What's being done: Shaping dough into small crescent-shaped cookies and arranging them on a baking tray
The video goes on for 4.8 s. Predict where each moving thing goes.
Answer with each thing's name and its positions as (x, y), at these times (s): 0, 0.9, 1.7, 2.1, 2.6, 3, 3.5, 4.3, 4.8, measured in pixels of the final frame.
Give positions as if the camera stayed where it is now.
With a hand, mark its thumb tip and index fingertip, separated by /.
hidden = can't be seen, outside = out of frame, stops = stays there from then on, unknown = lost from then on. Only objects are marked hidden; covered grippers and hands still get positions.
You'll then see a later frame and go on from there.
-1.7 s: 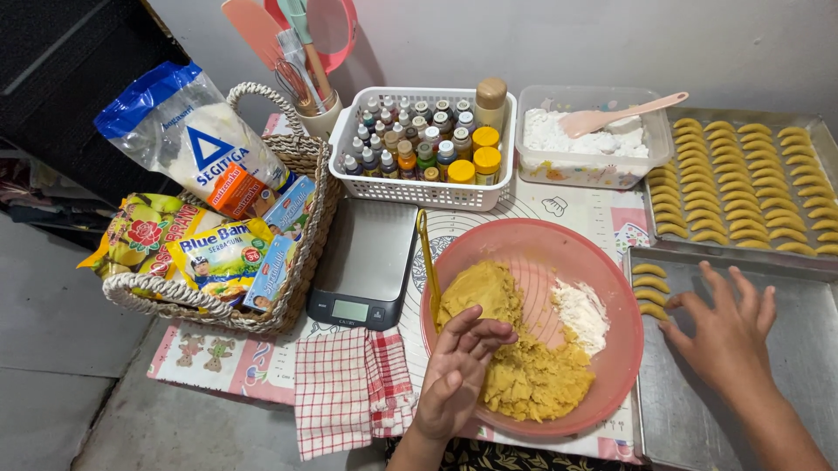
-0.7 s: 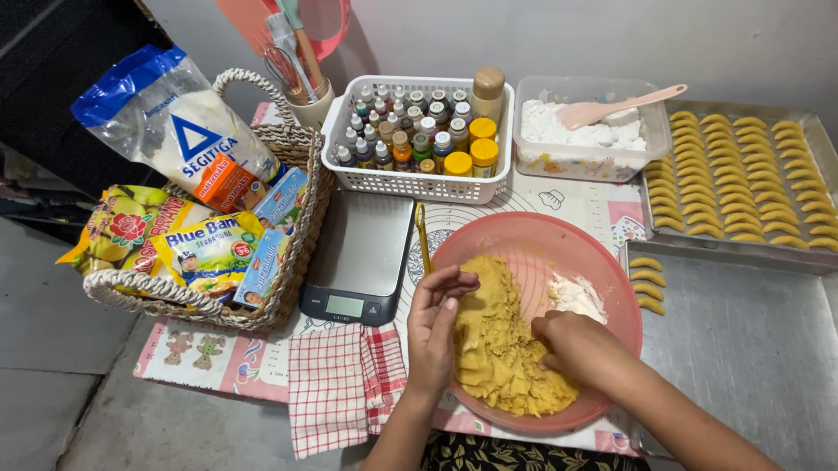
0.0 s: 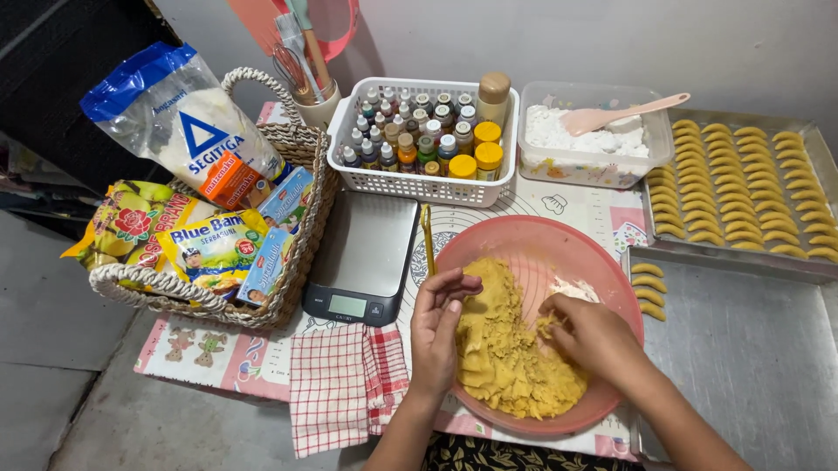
small piece of yellow dough: (546, 327) (545, 335) (554, 333) (561, 339) (546, 338) (540, 349) (512, 378) (512, 370) (499, 368)
left hand: (458, 301)/(460, 274) (475, 303)/(477, 277) (474, 303)/(477, 277) (474, 304)/(477, 278) (474, 304)/(477, 279) (492, 321)/(498, 289) (501, 319)/(533, 299) (494, 321)/(519, 303) (469, 316)/(501, 300)
right hand: (552, 328)/(547, 315) (552, 335)/(536, 338) (543, 339)/(534, 334) (548, 349)/(546, 344) (548, 323)/(526, 321) (547, 336)/(543, 325) (517, 374)/(517, 368) (546, 385)/(541, 356) (565, 418)/(524, 368)

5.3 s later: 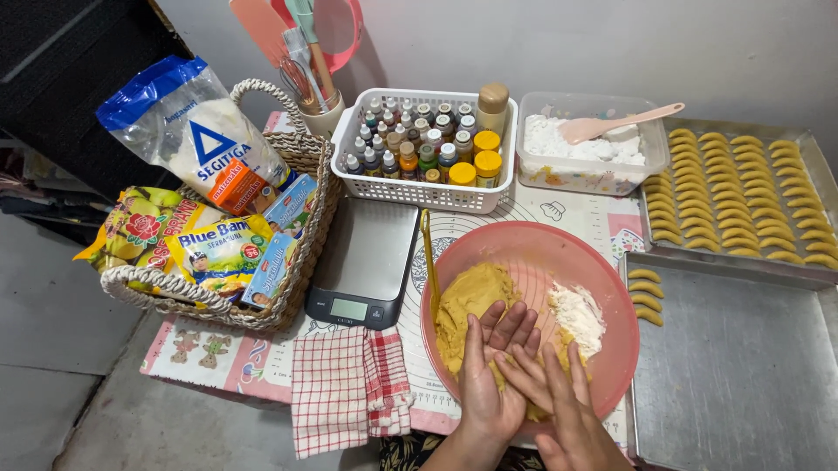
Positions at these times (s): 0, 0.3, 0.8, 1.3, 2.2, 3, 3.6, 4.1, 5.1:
left hand: (471, 320)/(502, 306) (471, 323)/(512, 310) (470, 309)/(515, 276) (454, 316)/(495, 273) (428, 334)/(459, 306) (447, 318)/(484, 280) (436, 311)/(481, 276) (462, 322)/(515, 283) (456, 381)/(496, 286)
right hand: (540, 439)/(538, 352) (536, 431)/(547, 355) (486, 447)/(448, 351) (468, 420)/(448, 327) (460, 390)/(435, 302) (452, 384)/(425, 304) (442, 395)/(417, 303) (424, 436)/(395, 345) (487, 382)/(454, 298)

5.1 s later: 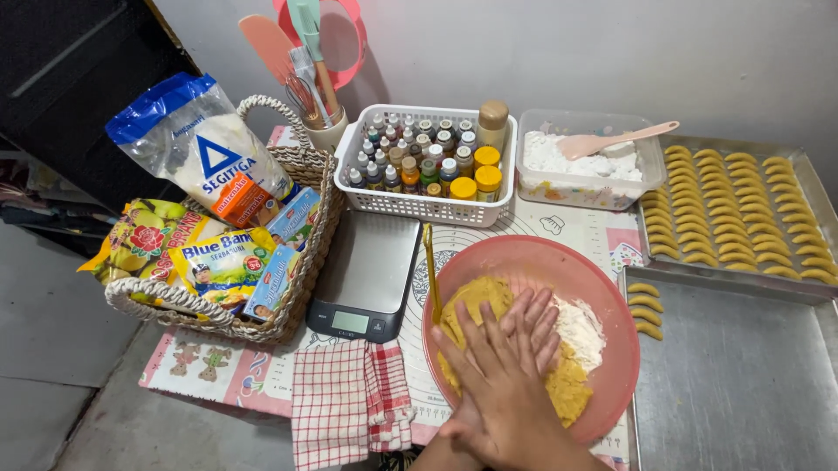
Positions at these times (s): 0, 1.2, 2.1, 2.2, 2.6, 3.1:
left hand: (461, 391)/(499, 296) (493, 316)/(539, 291) (492, 317)/(519, 315) (483, 315)/(519, 307) (449, 312)/(502, 281) (447, 312)/(517, 282)
right hand: (493, 392)/(458, 308) (513, 324)/(481, 274) (536, 350)/(483, 287) (514, 359)/(491, 308) (565, 364)/(551, 340) (593, 343)/(530, 369)

